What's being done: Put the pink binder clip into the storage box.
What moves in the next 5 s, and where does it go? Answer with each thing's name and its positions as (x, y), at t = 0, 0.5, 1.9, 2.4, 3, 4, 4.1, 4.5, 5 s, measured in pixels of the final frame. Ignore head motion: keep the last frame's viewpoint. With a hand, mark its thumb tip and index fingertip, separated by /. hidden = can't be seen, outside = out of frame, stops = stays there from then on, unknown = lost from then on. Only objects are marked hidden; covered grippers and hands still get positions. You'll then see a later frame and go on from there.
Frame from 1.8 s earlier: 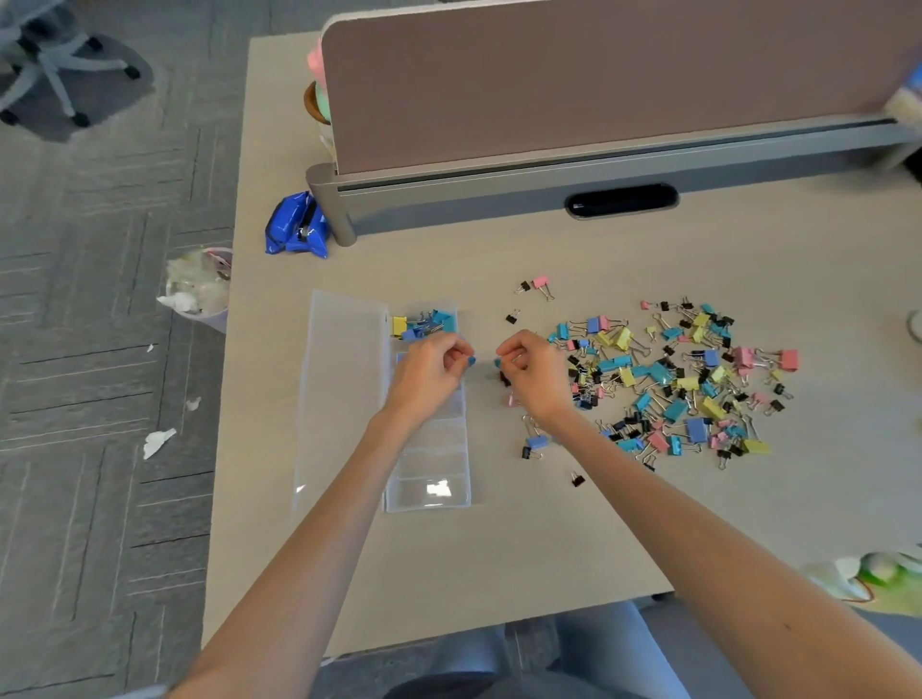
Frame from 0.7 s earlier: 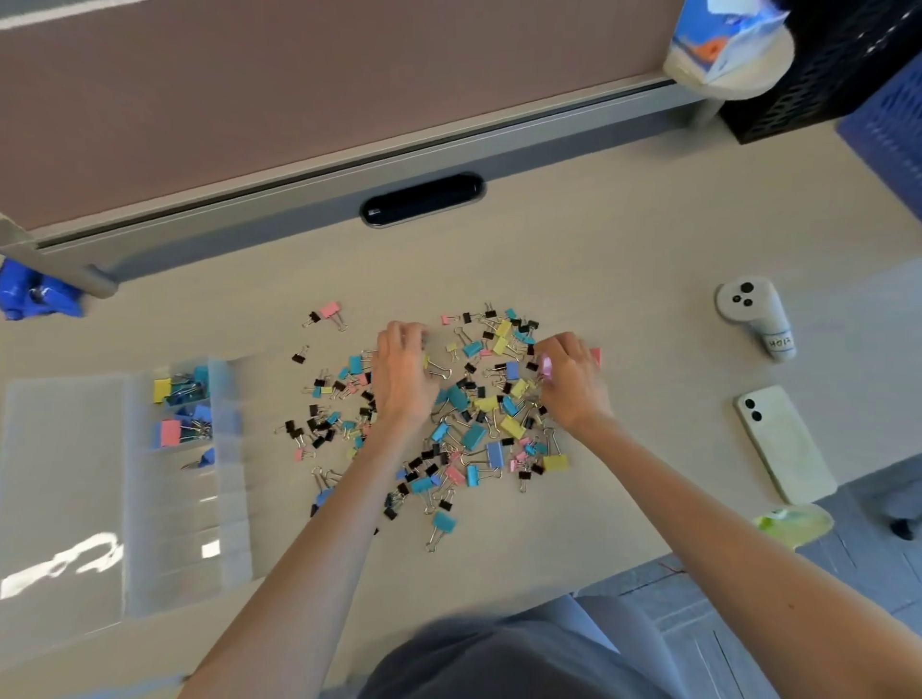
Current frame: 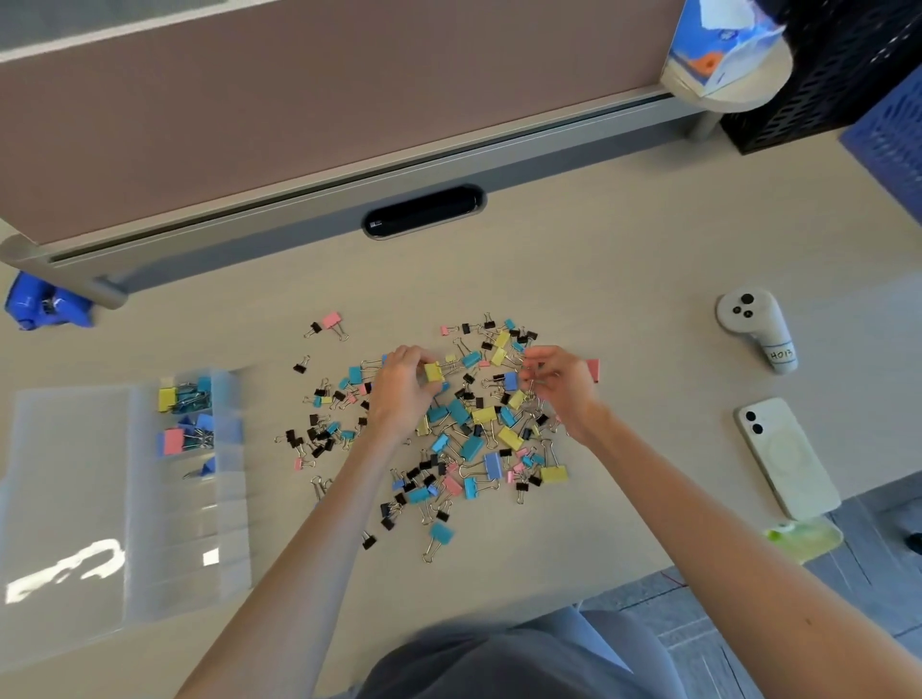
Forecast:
large yellow binder clip: (434, 372) (495, 365) hidden hidden hidden hidden hidden hidden hidden
large pink binder clip: (592, 370) (588, 366) (490, 394) hidden hidden hidden hidden hidden hidden
large teal binder clip: (471, 448) (471, 448) (471, 448) (471, 448) (471, 448) (475, 452) (477, 449) (449, 416) (473, 447)
left hand: (441, 381)/(436, 358) (489, 364)/(504, 355) (414, 409)/(423, 396) (389, 416)/(398, 404) (373, 420)/(380, 408) (479, 472)/(487, 440) (482, 469)/(485, 439) (447, 409)/(465, 419) (495, 464)/(487, 452)
right hand: (540, 376)/(523, 358) (595, 374)/(588, 352) (467, 379)/(474, 389) (463, 412)/(447, 386) (456, 404)/(459, 396) (528, 449)/(523, 463) (531, 449)/(522, 466) (519, 453)/(514, 461) (524, 459)/(548, 473)

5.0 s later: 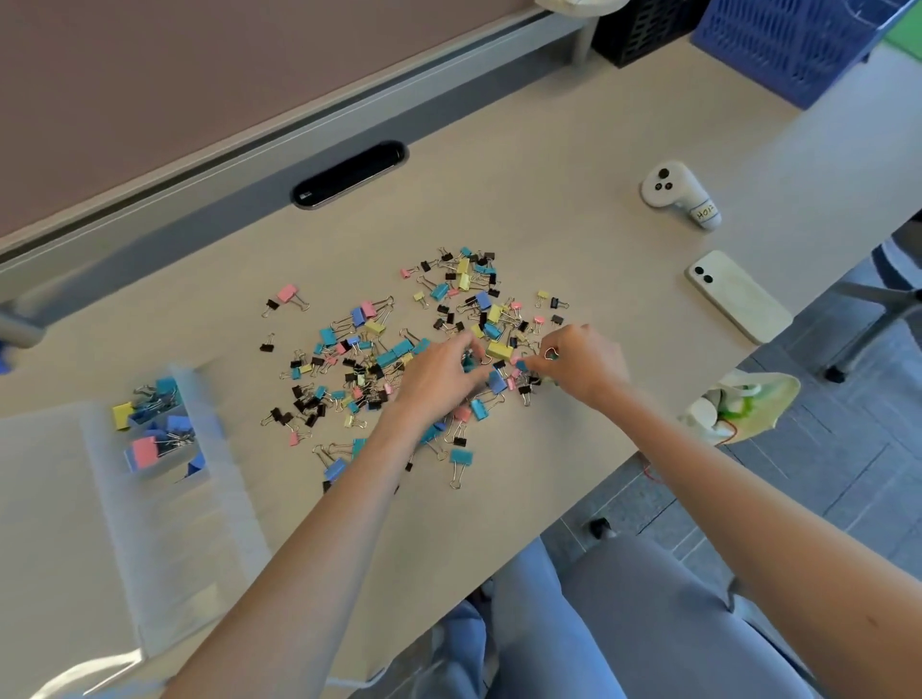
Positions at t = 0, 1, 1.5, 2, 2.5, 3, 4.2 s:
large blue binder clip: (496, 380) (489, 370) (427, 335) (399, 330) (397, 330) (399, 333) (215, 415)
large teal binder clip: (468, 360) (422, 353) (400, 350) (373, 347) (372, 343) (373, 343) (180, 435)
yellow binder clip: hidden hidden (465, 335) (465, 335) (465, 335) (460, 335) (299, 391)
left hand: (494, 364)/(483, 357) (500, 369)/(486, 356) (427, 347)/(425, 329) (406, 343)/(400, 322) (404, 341)/(399, 316) (405, 343)/(400, 317) (212, 445)/(211, 403)
right hand: (520, 353)/(546, 363) (527, 362)/(549, 377) (481, 353)/(510, 361) (477, 334)/(497, 342) (481, 349)/(499, 350) (473, 323)/(491, 338) (292, 400)/(313, 410)

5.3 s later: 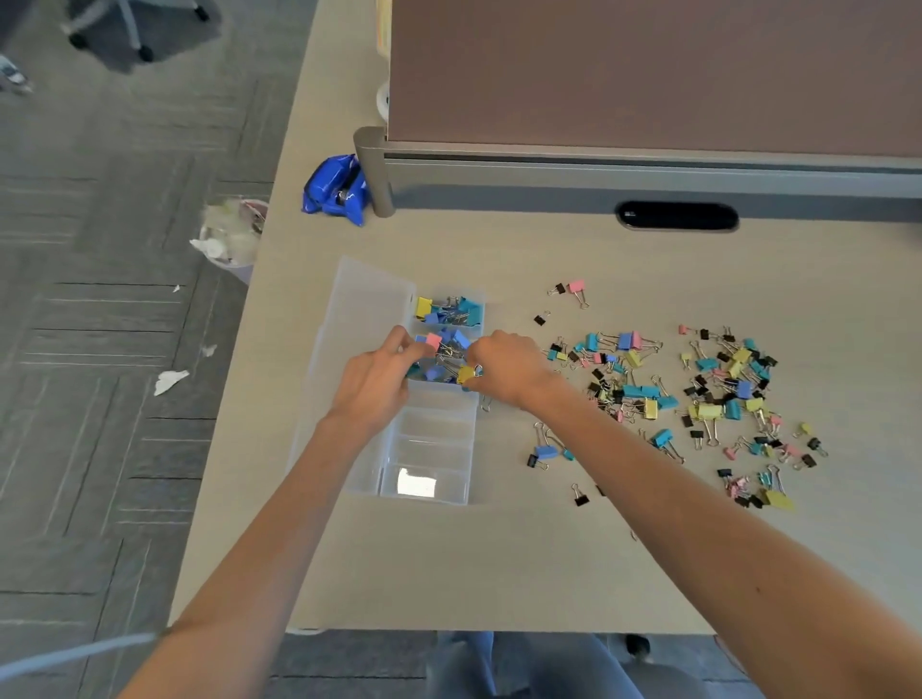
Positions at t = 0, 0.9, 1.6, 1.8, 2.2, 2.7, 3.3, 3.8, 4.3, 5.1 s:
large yellow binder clip: hidden hidden hidden hidden hidden hidden (438, 332) (455, 330) (420, 304) (429, 335)
large pink binder clip: hidden hidden hidden hidden hidden hidden (519, 354) (518, 335) (448, 314) (386, 313)
large pink binder clip: hidden hidden hidden hidden hidden hidden (528, 345) (516, 330) hidden hidden
large teal binder clip: hidden (403, 335) (435, 343) (451, 342) hidden hidden hidden hidden hidden hidden
left hand: (391, 373)/(426, 347) (395, 329)/(402, 328) (409, 349)/(424, 356) (432, 351)/(434, 350) (418, 373)/(429, 367) (382, 350)/(401, 336) (431, 342)/(454, 322) (451, 346)/(467, 324) (433, 304)/(436, 303) (379, 302)/(372, 289)
right hand: (463, 375)/(471, 355) (458, 365)/(460, 348) (454, 351)/(449, 342) (464, 355)/(462, 348) (469, 358)/(470, 350) (452, 357)/(459, 347) (509, 331)/(508, 333) (516, 315)/(514, 315) (474, 308)/(472, 308) (422, 345)/(429, 320)

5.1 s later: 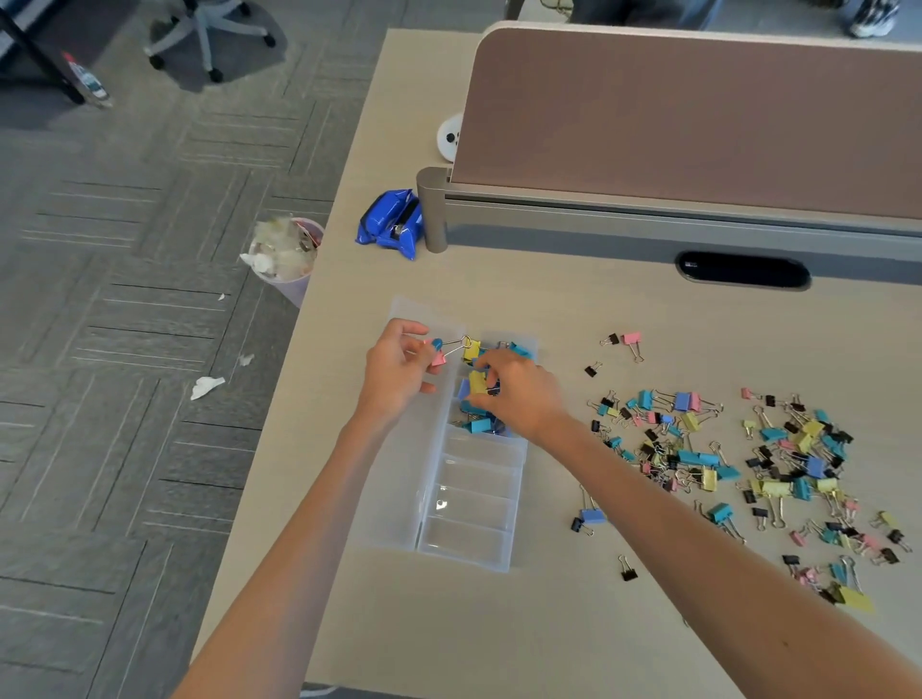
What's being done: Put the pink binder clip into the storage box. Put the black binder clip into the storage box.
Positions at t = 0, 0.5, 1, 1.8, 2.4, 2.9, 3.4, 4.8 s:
large pink binder clip: (438, 359) (488, 378) (478, 342) (472, 359) (508, 364) stops
large pink binder clip: hidden (560, 343) (556, 354) (515, 388) stops
medium blue binder clip: (592, 516) (592, 516) (592, 516) (592, 516) (592, 516) (592, 516) (592, 516) (626, 510)
left hand: (431, 346)/(425, 332) (480, 365)/(489, 363) (489, 343)/(487, 336) (467, 345)/(472, 342) (503, 349)/(504, 344) (502, 373)/(514, 368) (559, 446)/(563, 444) (638, 520)/(638, 510)
right hand: (470, 392)/(478, 366) (565, 347)/(557, 338) (557, 361)/(557, 350) (534, 373)/(545, 369) (569, 381)/(565, 382) (595, 401)/(586, 397) (643, 470)/(638, 465) (765, 566)/(734, 550)

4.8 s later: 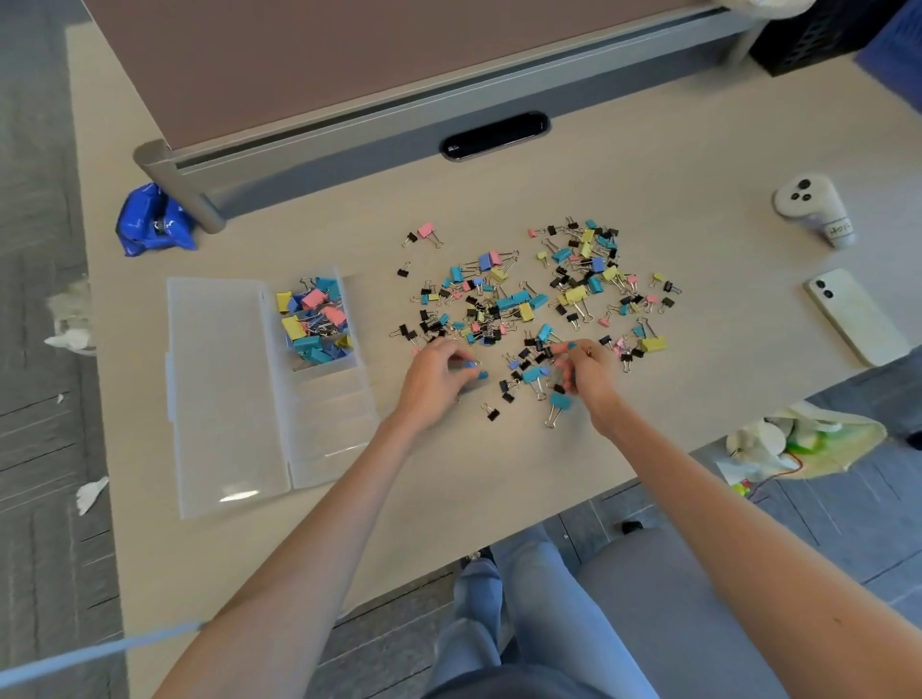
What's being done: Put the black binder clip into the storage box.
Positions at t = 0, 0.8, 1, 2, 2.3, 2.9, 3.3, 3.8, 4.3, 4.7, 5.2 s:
teal binder clip: (559, 401) (565, 394) (584, 384) (584, 370) (607, 350) (603, 360) (599, 347) (594, 330) (588, 310) (576, 279) hidden
medium pink binder clip: hidden (562, 361) (562, 361) (562, 361) (562, 361) (562, 361) (567, 343) (573, 316) (581, 284) (579, 254) (566, 276)
medium blue binder clip: (468, 366) hidden hidden (491, 330) (503, 324) hidden hidden hidden hidden hidden hidden
teal binder clip: (533, 373) (533, 373) (534, 374) (517, 322) (511, 303) hidden hidden hidden (503, 312) hidden hidden
left hand: (476, 367)/(474, 360) (525, 379)/(535, 351) (530, 378)/(542, 353) (519, 313)/(526, 305) (516, 296)/(523, 308) (539, 319)/(547, 316) (548, 336)/(552, 316) (542, 322)/(544, 311) (521, 286)/(520, 298) (500, 281)/(503, 303) (506, 303)/(498, 284)
right hand: (578, 351)/(552, 351) (558, 390)/(572, 388) (583, 378)/(563, 386) (583, 383)/(583, 357) (594, 336)/(595, 337) (588, 339)/(576, 343) (557, 348)/(580, 364) (567, 346)/(579, 363) (588, 286)/(560, 293) (569, 264)/(545, 268) (563, 284)/(553, 285)

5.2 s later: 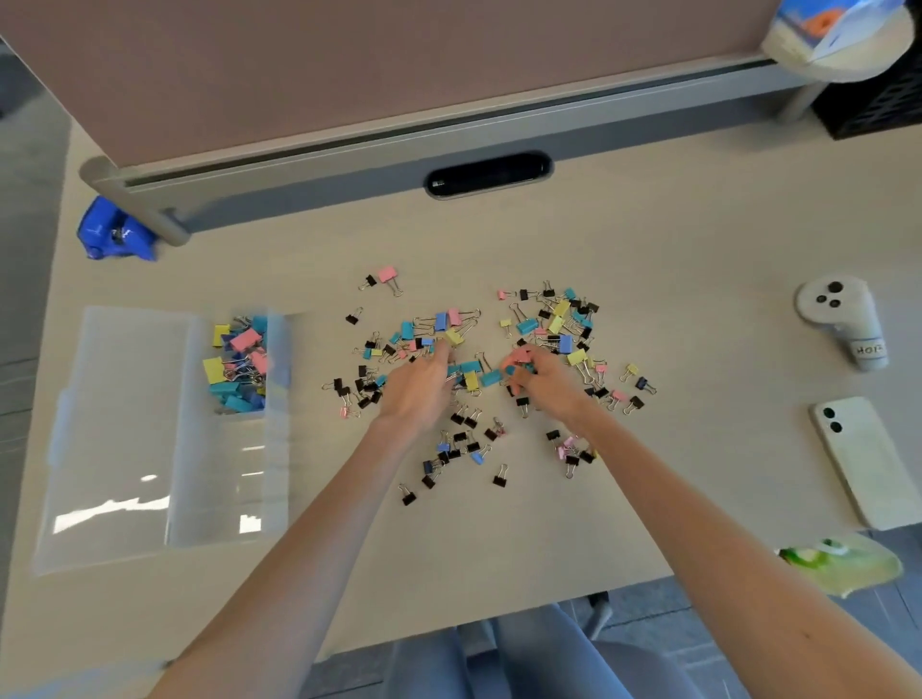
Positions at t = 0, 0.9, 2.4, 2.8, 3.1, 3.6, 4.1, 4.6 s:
medium pink binder clip: (520, 356) (409, 352) hidden (190, 436) hidden hidden hidden hidden
left hand: (451, 373)/(448, 350) (352, 368)/(348, 388) (177, 419)/(172, 431) (174, 424)/(176, 431) (188, 424)/(204, 408) (208, 431)/(220, 416) (149, 434)/(147, 403) (164, 415)/(169, 383)
right hand: (515, 365)/(505, 363) (405, 364)/(399, 373) (244, 427)/(227, 412) (239, 438)/(218, 409) (236, 426)/(221, 396) (279, 401)/(253, 377) (240, 432)/(221, 414) (204, 427)/(198, 422)

